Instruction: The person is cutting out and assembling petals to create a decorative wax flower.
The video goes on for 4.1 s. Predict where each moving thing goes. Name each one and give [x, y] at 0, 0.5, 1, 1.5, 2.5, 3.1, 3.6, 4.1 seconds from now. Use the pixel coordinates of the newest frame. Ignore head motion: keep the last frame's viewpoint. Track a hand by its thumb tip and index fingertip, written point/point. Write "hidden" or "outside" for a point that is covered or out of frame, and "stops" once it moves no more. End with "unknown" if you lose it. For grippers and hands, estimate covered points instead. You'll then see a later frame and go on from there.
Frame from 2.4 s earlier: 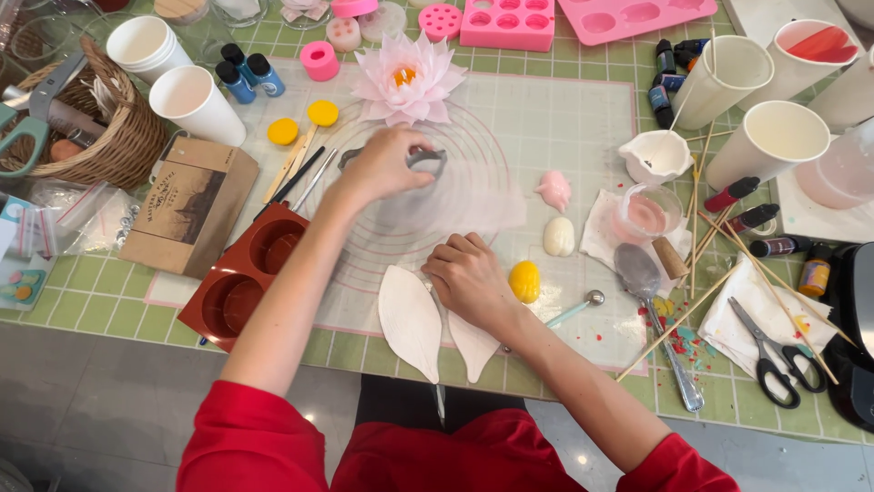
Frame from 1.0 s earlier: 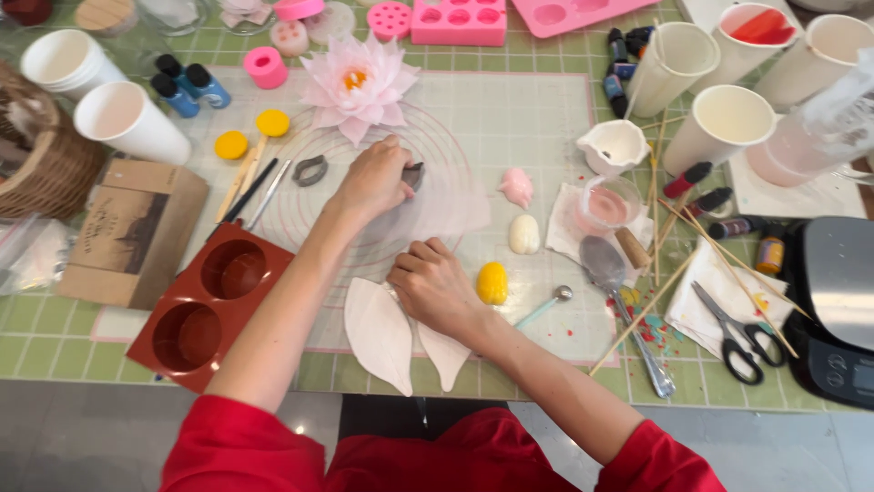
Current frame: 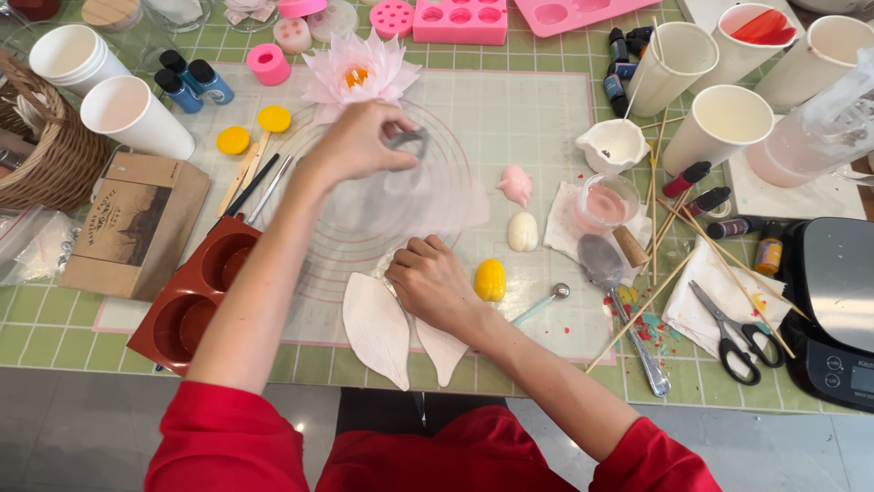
large metal petal cutter: [407, 142] [448, 171] [450, 177] [455, 178] [357, 208] [370, 211] [371, 209] [363, 208]
left hand: [412, 166]/[409, 136] [448, 191]/[448, 163] [444, 195]/[446, 167] [441, 195]/[444, 175] [354, 228]/[359, 197] stops

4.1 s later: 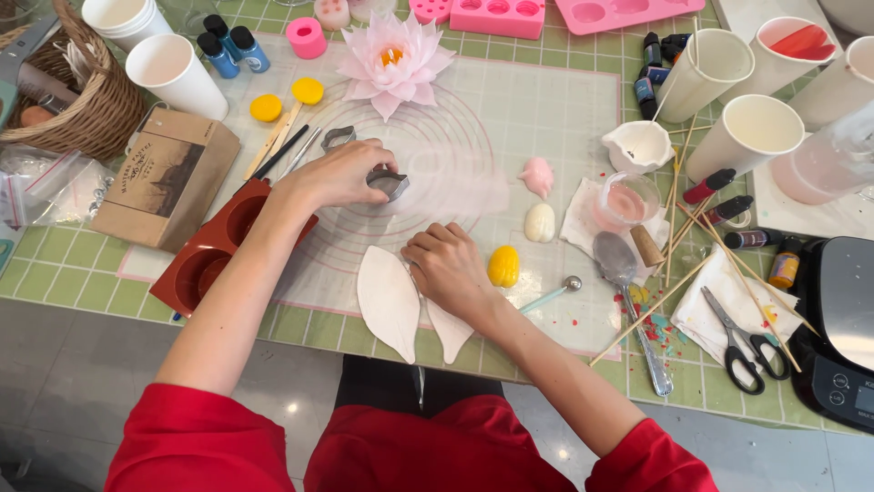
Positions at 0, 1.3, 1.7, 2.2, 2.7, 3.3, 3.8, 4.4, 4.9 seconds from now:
large metal petal cutter: [386, 183] [439, 196] [436, 195] [437, 191] [459, 173] [484, 196] stops
left hand: [380, 200]/[390, 174] [426, 205]/[437, 182] [422, 202]/[437, 181] [430, 206]/[439, 183] [457, 193]/[463, 163] [477, 215]/[486, 187] stops

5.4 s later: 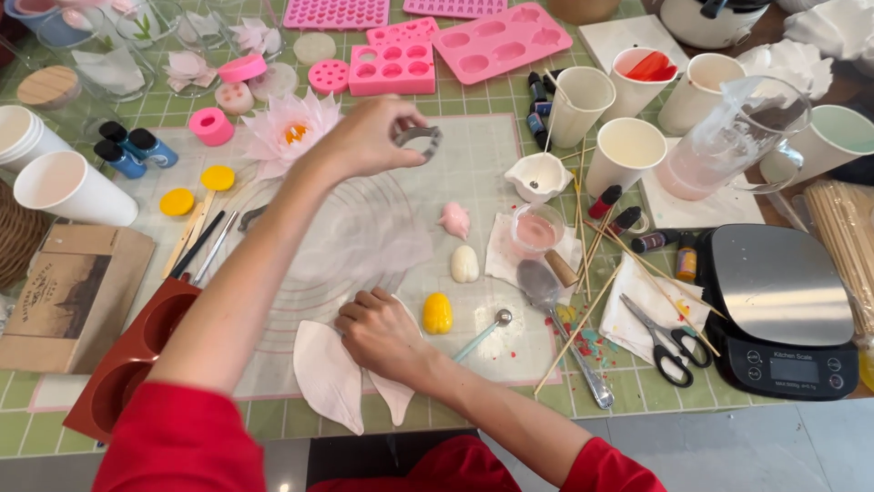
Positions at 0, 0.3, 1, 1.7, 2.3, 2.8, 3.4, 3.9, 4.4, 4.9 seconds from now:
large metal petal cutter: [417, 139] [453, 168] stops
left hand: [419, 162]/[419, 128] [447, 182]/[456, 151] [289, 223]/[302, 213] [294, 218]/[296, 202] [292, 218]/[295, 200] [291, 213]/[294, 194] [275, 251]/[275, 247] [289, 283]/[272, 262] [278, 277]/[280, 274] [283, 269]/[282, 268]
right hand: [354, 335]/[353, 332] [353, 340]/[342, 329] [344, 338]/[336, 324] [348, 341]/[338, 326] [349, 342]/[340, 328] [349, 341]/[340, 327] [351, 341]/[340, 326] [348, 341]/[338, 326] [348, 341]/[338, 326] [313, 298]/[318, 269]

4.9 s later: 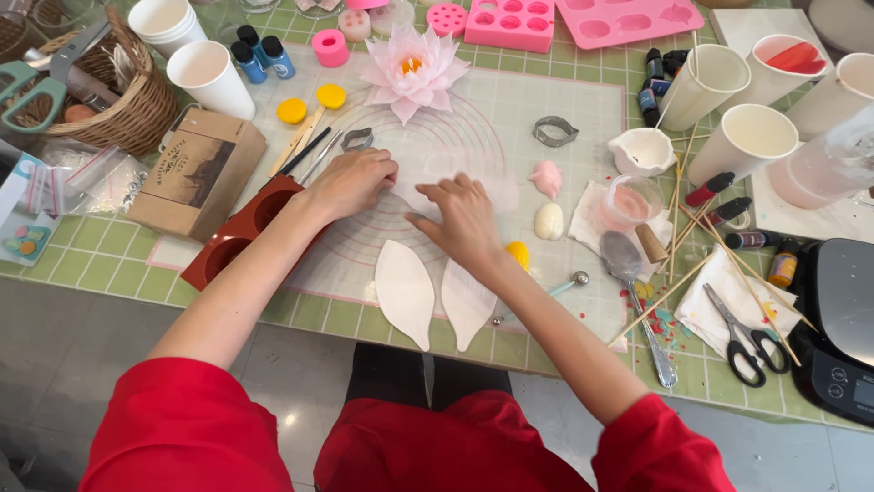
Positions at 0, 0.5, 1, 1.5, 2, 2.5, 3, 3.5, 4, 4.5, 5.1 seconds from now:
translucent pale pink wax sheet: [445, 175] [426, 186] [423, 185] [417, 182] [420, 190] [420, 195] [422, 194] [422, 193] [420, 185] [426, 179] [432, 181]
left hand: [384, 188]/[384, 187] [391, 181]/[397, 173] [399, 191]/[392, 182] [393, 200]/[388, 180] [378, 219]/[397, 188] [377, 220]/[393, 191] [377, 219]/[390, 184] [379, 217]/[391, 185] [379, 219]/[391, 185] [378, 219]/[390, 185] [370, 141]/[365, 128]
right hand: [411, 218]/[420, 192] [414, 190]/[416, 187] [412, 179]/[415, 177] [413, 169]/[416, 169] [410, 168]/[412, 165] [390, 179]/[392, 172] [393, 172]/[395, 169] [385, 176]/[389, 171] [392, 161]/[399, 157] [405, 147]/[406, 145] [410, 152]/[410, 153]

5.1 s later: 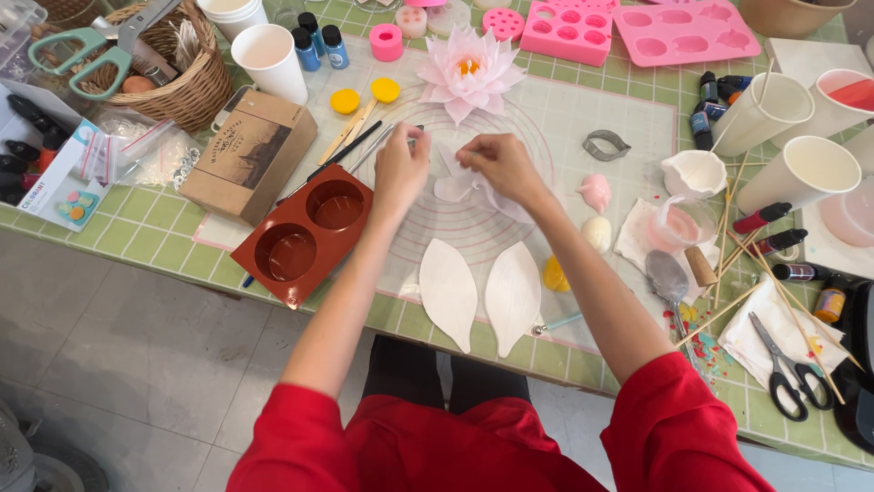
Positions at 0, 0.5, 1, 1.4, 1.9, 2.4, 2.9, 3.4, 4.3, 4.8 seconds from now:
translucent pale pink wax sheet: [485, 187] [478, 183] [494, 201] [510, 186] [515, 166] [490, 159] [458, 112] [423, 105] [423, 157] [412, 165]
left hand: [425, 141]/[421, 128] [429, 156]/[427, 137] [487, 210]/[488, 182] [479, 174]/[479, 168] [466, 159]/[464, 156] [500, 130]/[501, 113] [440, 83]/[448, 80] [402, 64]/[410, 70] [417, 160]/[412, 153] [407, 156]/[400, 152]
right hand: [461, 156]/[461, 157] [470, 200]/[474, 165] [510, 209]/[509, 201] [538, 228]/[538, 207] [564, 157]/[562, 152] [501, 123]/[491, 110] [503, 164]/[502, 145] [475, 145]/[475, 142] [467, 180]/[463, 162] [469, 181]/[463, 159]

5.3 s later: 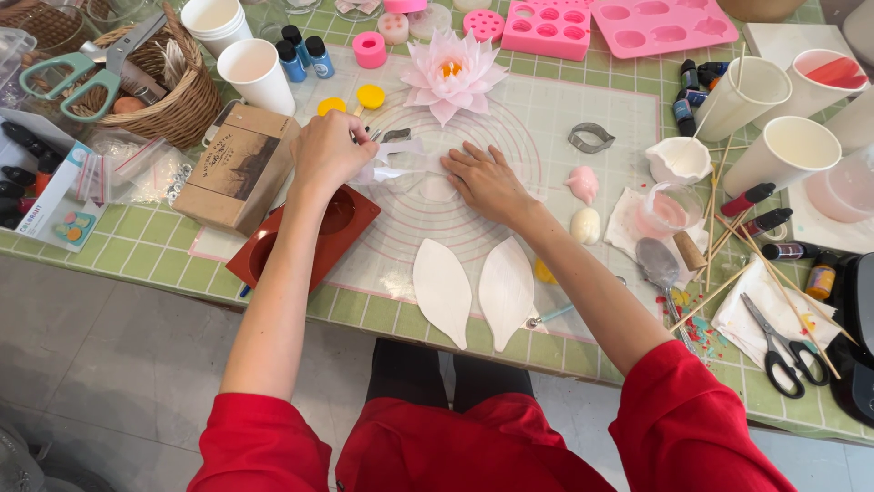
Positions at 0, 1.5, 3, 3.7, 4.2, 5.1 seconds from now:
large metal petal cutter: [591, 137] [591, 137] [591, 137] [467, 133] [441, 151] [441, 154]
translucent pale pink wax sheet: [391, 160] [388, 154] [407, 168] [399, 153] stops
left hand: [371, 150]/[365, 149] [393, 136]/[380, 134] [412, 160]/[417, 145] [396, 159]/[398, 117] stops
right hand: [453, 182]/[444, 160] [582, 143]/[592, 107] [607, 143]/[607, 99] [472, 140]/[456, 105] [446, 158]/[429, 129] [446, 162]/[430, 133]

